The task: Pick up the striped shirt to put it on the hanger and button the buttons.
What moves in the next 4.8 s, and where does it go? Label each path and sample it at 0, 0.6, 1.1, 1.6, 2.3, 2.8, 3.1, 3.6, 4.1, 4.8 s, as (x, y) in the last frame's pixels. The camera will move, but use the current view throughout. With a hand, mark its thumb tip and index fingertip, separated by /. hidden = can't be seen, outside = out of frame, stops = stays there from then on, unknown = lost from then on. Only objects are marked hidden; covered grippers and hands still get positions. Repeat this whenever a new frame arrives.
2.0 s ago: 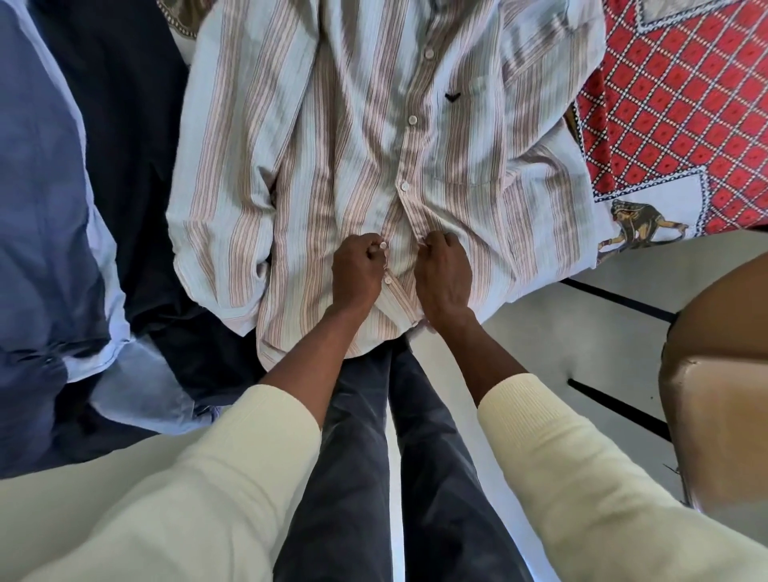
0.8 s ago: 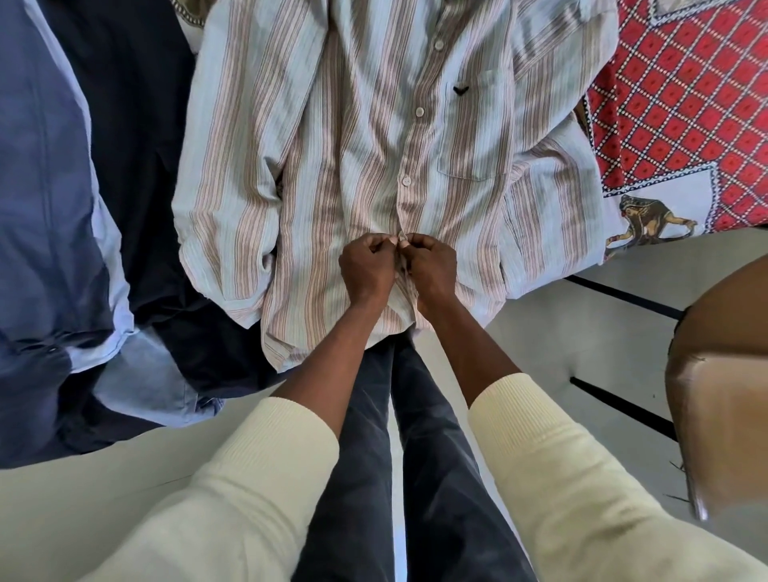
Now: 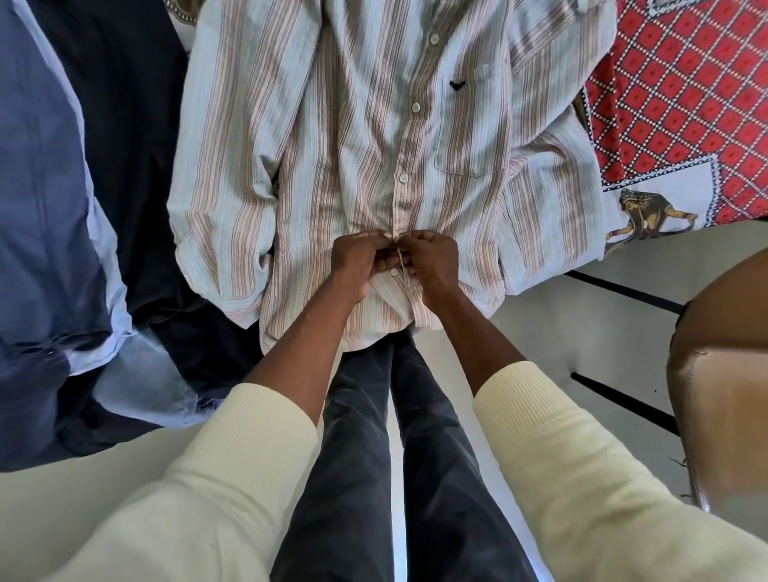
striped button-up shirt: (402, 126) (402, 129) (397, 151) (393, 181) (397, 196) stops
left hand: (391, 241)/(391, 241) (388, 239)/(394, 247) (363, 235)/(363, 240) (354, 329)/(363, 323) (377, 305)/(387, 298) (390, 301)/(392, 304) (394, 305)/(395, 309) (389, 306)/(392, 307) (387, 296)/(390, 302) (375, 331)/(377, 321)
right hand: (401, 246)/(400, 247) (399, 242)/(398, 246) (433, 241)/(428, 240) (438, 303)/(431, 299) (413, 304)/(419, 291) (404, 314)/(401, 309) (404, 317)/(397, 316) (403, 316)/(403, 321) (403, 303)/(397, 301) (395, 322)/(415, 314)

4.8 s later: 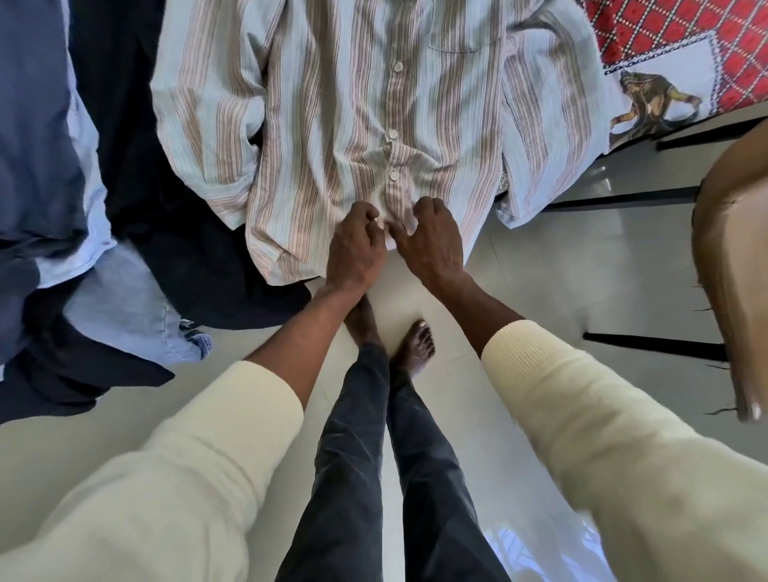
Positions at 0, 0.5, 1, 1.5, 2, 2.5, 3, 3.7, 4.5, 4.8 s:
left hand: (372, 227)/(374, 220) (388, 237)/(385, 234) (379, 255)/(383, 255) (391, 268)/(394, 274) (393, 265)/(399, 270) (400, 268)/(405, 266) (407, 247)/(407, 253) (402, 239)/(401, 262) (392, 254)/(400, 257) (390, 255)/(398, 265)
right hand: (393, 224)/(415, 219) (436, 196)/(429, 201) (443, 247)/(436, 230) (407, 271)/(406, 269) (405, 273)/(402, 275) (414, 270)/(409, 276) (408, 255)/(406, 259) (418, 243)/(419, 254) (416, 251)/(416, 262) (411, 250)/(412, 260)

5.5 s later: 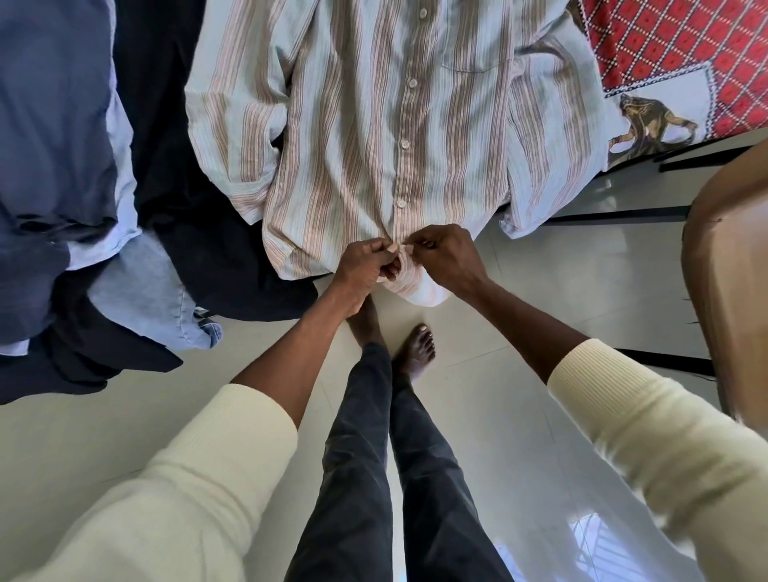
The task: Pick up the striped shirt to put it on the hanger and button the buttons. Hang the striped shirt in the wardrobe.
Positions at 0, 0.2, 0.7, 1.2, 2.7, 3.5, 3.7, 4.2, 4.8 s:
striped button-up shirt: (403, 83) (404, 81) (401, 83) (408, 71) outside hidden hidden hidden hidden
left hand: (395, 253)/(398, 264) (391, 251)/(390, 268) (393, 252)/(399, 258) (365, 175)/(371, 156) outside unknown
right hand: (417, 245)/(408, 243) (412, 252)/(415, 261) (409, 255)/(405, 260) (447, 185)/(449, 199) outside unknown

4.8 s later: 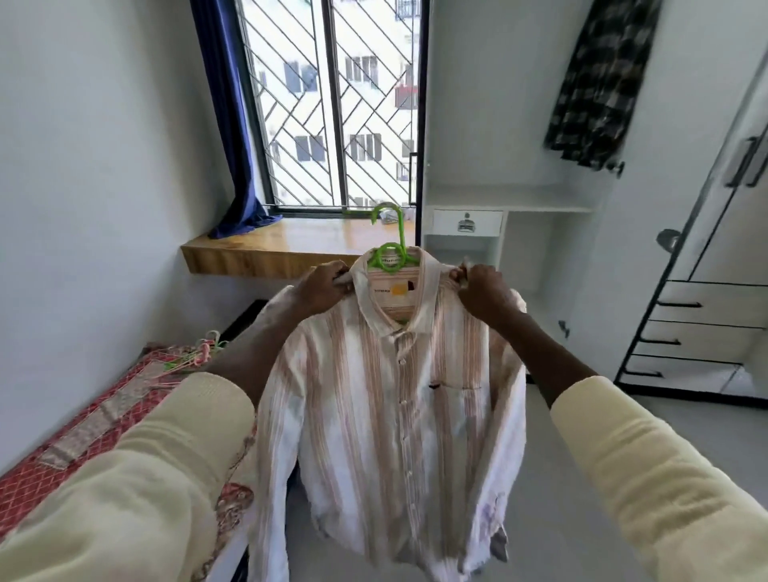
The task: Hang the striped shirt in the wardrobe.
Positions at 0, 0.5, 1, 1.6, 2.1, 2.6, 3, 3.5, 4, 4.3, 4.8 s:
striped button-up shirt: (402, 432) (549, 320) (565, 260) (535, 177) (554, 105) (577, 64) (590, 51) (591, 60) (590, 68) (591, 66) (589, 107)
green plastic hanger: (390, 256) (556, 198) (568, 141) (564, 75) outside outside outside outside outside hidden hidden
left hand: (352, 287)/(344, 288) (508, 217)/(513, 209) (497, 171)/(499, 173) (507, 94)/(499, 103) (531, 67)/(526, 61) (555, 30)/(558, 22) (577, 15)/(579, 9) (582, 45)/(580, 31) (574, 71)/(578, 53) (569, 97)/(573, 79) (542, 179)/(541, 170)
right hand: (455, 275)/(459, 280) (604, 229)/(615, 242) (611, 157)/(616, 165) (606, 98)/(610, 104) (625, 15)/(631, 16) outside outside outside (607, 37)/(632, 18) (602, 75)/(625, 58) (557, 175)/(556, 174)

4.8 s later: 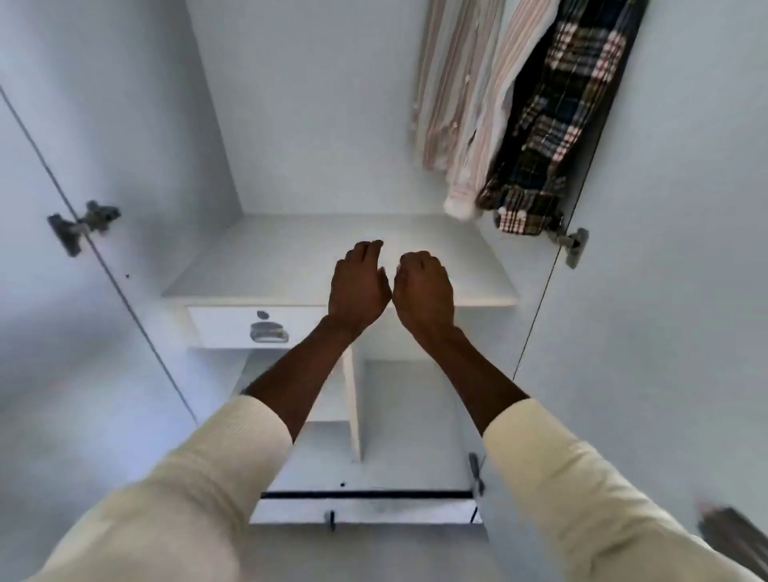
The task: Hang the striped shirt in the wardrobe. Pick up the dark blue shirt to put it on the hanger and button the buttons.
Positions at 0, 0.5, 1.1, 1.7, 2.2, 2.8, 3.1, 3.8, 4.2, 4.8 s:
left hand: (377, 276)/(375, 249) outside unknown
right hand: (408, 272)/(408, 267) outside unknown

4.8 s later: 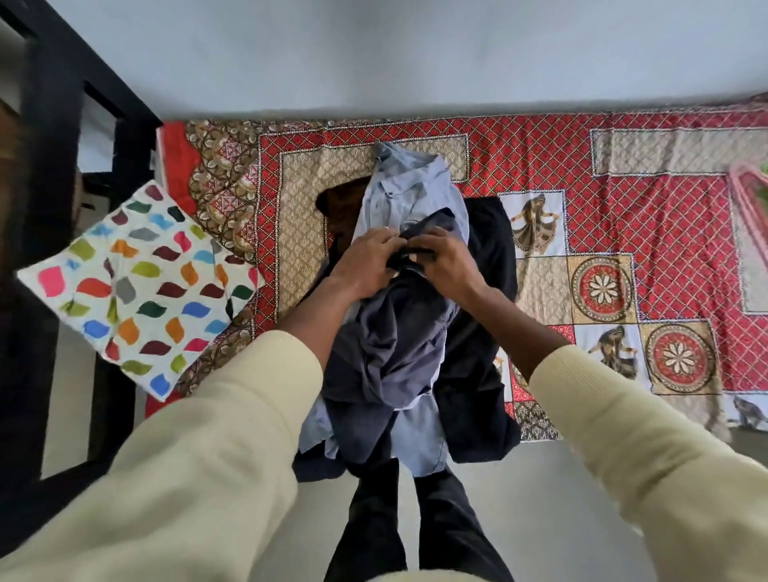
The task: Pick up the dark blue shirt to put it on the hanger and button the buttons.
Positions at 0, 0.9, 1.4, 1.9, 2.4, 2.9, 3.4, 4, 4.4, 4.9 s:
dark blue shirt: (390, 336) (570, 294) outside outside outside outside outside outside outside outside
left hand: (393, 273)/(400, 241) outside unknown
right hand: (419, 257)/(407, 245) outside outside unknown

